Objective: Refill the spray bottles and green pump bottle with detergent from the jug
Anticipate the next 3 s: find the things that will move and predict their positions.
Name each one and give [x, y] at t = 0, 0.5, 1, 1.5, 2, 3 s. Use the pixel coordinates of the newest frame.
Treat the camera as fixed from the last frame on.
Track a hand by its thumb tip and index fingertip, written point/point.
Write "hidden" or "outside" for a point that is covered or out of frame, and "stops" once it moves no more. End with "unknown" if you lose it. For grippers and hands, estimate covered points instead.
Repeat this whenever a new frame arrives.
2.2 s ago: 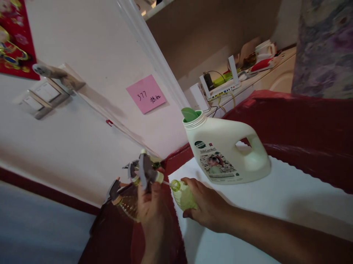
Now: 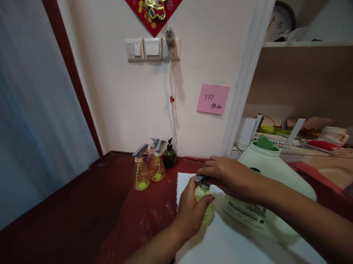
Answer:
grey spray head with green trigger: [203, 180] [202, 180] [202, 180] [202, 180] [202, 179] [207, 173]
left hand: [211, 194]/[206, 178] [212, 188]/[207, 182] [214, 190]/[204, 180] [214, 191]/[205, 177] [208, 187]/[208, 182] [187, 169]/[191, 173]
right hand: [207, 179]/[201, 182] [208, 180]/[198, 181] [211, 181]/[197, 181] [212, 181]/[197, 180] [209, 179]/[198, 179] [206, 219]/[212, 187]

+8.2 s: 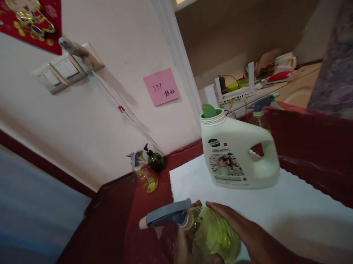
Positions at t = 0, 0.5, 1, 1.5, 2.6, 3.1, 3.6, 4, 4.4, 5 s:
yellow spray bottle: [215, 235] [217, 238] [217, 240] [216, 238] [216, 233] [216, 231] [216, 231] [216, 233] [173, 186] [182, 171]
grey spray head with peach trigger: [168, 215] [172, 214] [172, 218] [169, 214] [110, 199] [132, 211] [141, 213] [138, 215] stops
right hand: [226, 259]/[208, 206] outside/[208, 209] outside/[207, 211] outside/[204, 211] [226, 257]/[210, 207] [226, 258]/[210, 207] [227, 257]/[209, 205] [228, 258]/[208, 204] [226, 243]/[210, 196] [217, 255]/[202, 218]

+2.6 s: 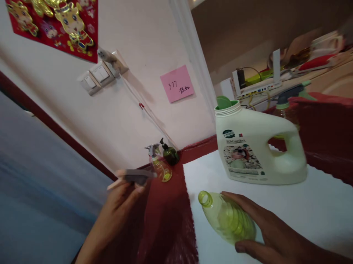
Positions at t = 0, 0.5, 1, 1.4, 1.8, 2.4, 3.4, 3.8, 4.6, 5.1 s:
pale green detergent jug: [256, 147] [256, 147] [256, 147] [256, 147] [256, 147] [256, 147] [252, 149] [251, 150] [256, 139] [257, 136]
yellow spray bottle: [227, 218] [228, 216] [227, 216] [228, 216] [187, 171] [195, 162] stops
grey spray head with peach trigger: [134, 177] [150, 194] [157, 196] stops
left hand: [144, 185]/[145, 182] [153, 205]/[152, 207] [154, 199]/[155, 190] [224, 248]/[208, 187] [193, 175]/[182, 158] [198, 160]/[186, 153] [200, 166]/[190, 155] stops
right hand: [237, 239]/[223, 195] [237, 240]/[222, 195] [238, 239]/[222, 193] [239, 239]/[221, 192] [237, 225]/[222, 183] [228, 235]/[214, 203] unknown

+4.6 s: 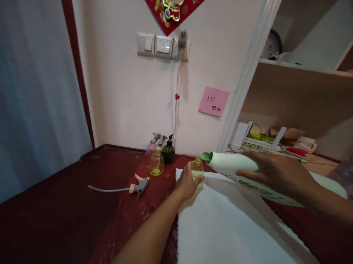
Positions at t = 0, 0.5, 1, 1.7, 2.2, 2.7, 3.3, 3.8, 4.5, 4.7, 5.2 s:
pale green detergent jug: [270, 178] [273, 176] [273, 172] [273, 169] [272, 166] [271, 164] [272, 164] stops

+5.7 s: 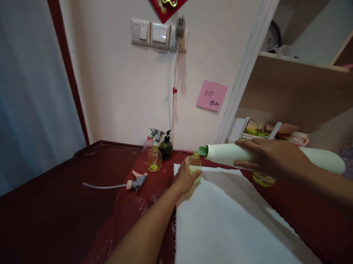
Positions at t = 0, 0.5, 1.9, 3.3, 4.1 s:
pale green detergent jug: [270, 158] [270, 157] [270, 157] [265, 160] [228, 153]
left hand: [199, 171]/[192, 158] [199, 171]/[192, 158] [199, 171]/[192, 157] [199, 170]/[192, 157] [198, 164]/[189, 153]
right hand: [236, 160]/[238, 145] [237, 160]/[238, 145] [237, 160]/[237, 145] [235, 160]/[236, 146] [234, 140]/[238, 138]

